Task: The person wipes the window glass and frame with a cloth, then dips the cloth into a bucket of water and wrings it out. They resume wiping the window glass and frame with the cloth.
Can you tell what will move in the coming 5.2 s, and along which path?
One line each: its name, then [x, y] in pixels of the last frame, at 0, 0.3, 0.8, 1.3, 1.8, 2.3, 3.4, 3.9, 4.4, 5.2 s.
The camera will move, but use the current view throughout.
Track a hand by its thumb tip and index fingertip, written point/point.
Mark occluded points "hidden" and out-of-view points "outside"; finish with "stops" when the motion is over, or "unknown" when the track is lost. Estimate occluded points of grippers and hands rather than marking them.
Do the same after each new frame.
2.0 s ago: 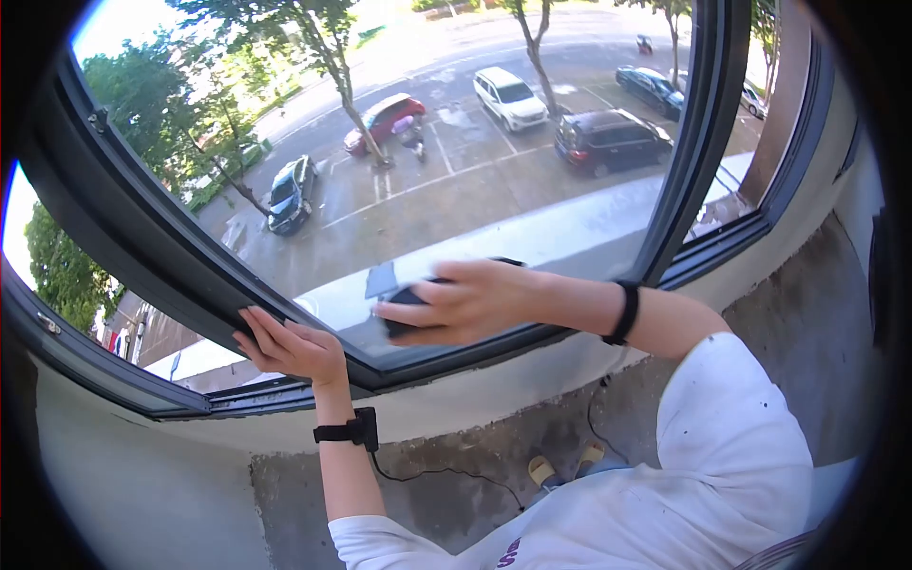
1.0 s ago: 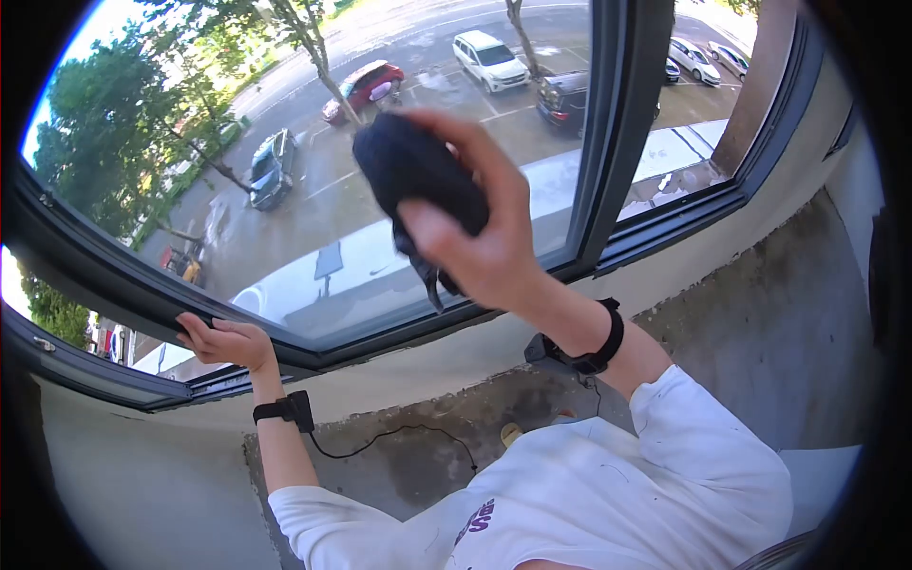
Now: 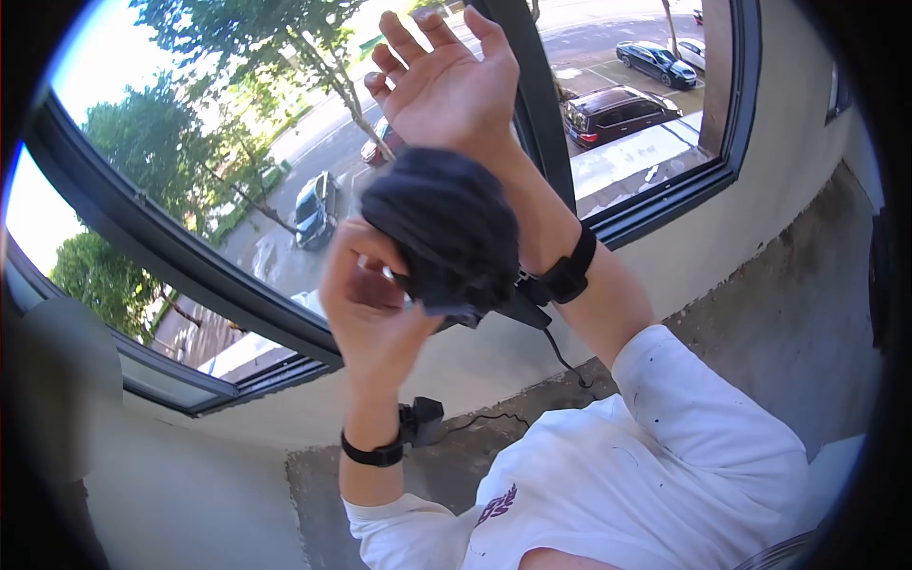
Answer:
dark cloth: [442, 231] [467, 208] [370, 122] [531, 226] [500, 177] [231, 146] [217, 2] outside [450, 130] [358, 118]
dark-framed glass window sash: [306, 128] [306, 128] [306, 128] [306, 128] [306, 128] [221, 107] [193, 154] [237, 118] [287, 77] [286, 150]
left hand: [452, 279]/[402, 261] [437, 216]/[412, 226] [346, 141]/[320, 133] [514, 262]/[480, 191] [301, 303]/[269, 265] [224, 279]/[198, 263] stops
right hand: [468, 12]/[423, 26] [487, 36]/[470, 57] [421, 183]/[422, 109] [536, 225]/[551, 185] [504, 197]/[510, 140] [262, 163]/[225, 177] [225, 27]/outside [392, 23]/outside [445, 151]/[421, 122] [346, 151]/[344, 110]

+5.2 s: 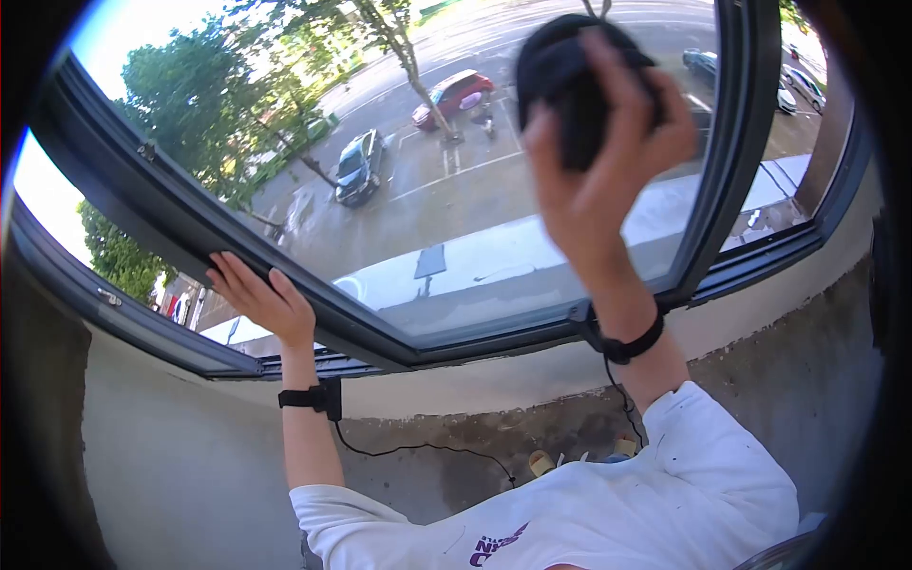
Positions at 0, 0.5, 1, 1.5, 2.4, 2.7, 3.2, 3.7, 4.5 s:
dark cloth: [584, 88] [617, 175] [445, 289] [423, 311] [615, 227] [399, 225] [580, 224] [620, 274] [677, 206]
dark-framed glass window sash: [420, 100] [416, 128] [419, 115] [428, 137] [400, 135] [434, 155] [437, 179] [470, 170] [483, 137]
left hand: [272, 270]/[226, 251] [273, 269]/[230, 251] [272, 272]/[233, 249] [267, 293]/[232, 249] [277, 278]/[231, 254] stops
right hand: [534, 132]/[573, 66] [589, 178]/[627, 144] [444, 289]/[415, 282] [418, 325]/[400, 323] [598, 233]/[583, 218] [398, 258]/[382, 244] [542, 242]/[557, 214] [592, 281]/[601, 265] [640, 222]/[663, 196]

